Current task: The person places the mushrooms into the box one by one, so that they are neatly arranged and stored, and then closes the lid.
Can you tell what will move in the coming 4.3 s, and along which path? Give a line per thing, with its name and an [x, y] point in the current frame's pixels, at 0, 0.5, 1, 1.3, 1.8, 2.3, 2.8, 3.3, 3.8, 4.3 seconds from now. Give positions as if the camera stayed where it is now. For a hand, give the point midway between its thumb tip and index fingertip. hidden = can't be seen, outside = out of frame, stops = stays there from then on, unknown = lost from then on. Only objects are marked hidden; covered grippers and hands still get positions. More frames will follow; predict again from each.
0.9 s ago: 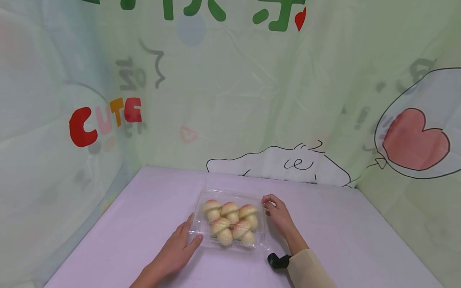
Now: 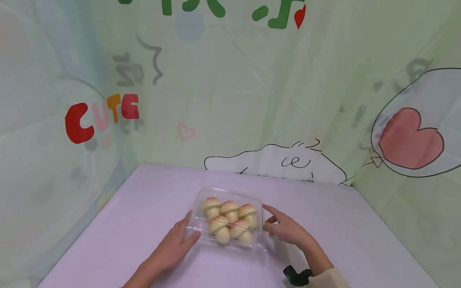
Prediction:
right hand: [273, 216] [276, 223] [275, 225] [274, 228] [273, 232] [274, 232] stops

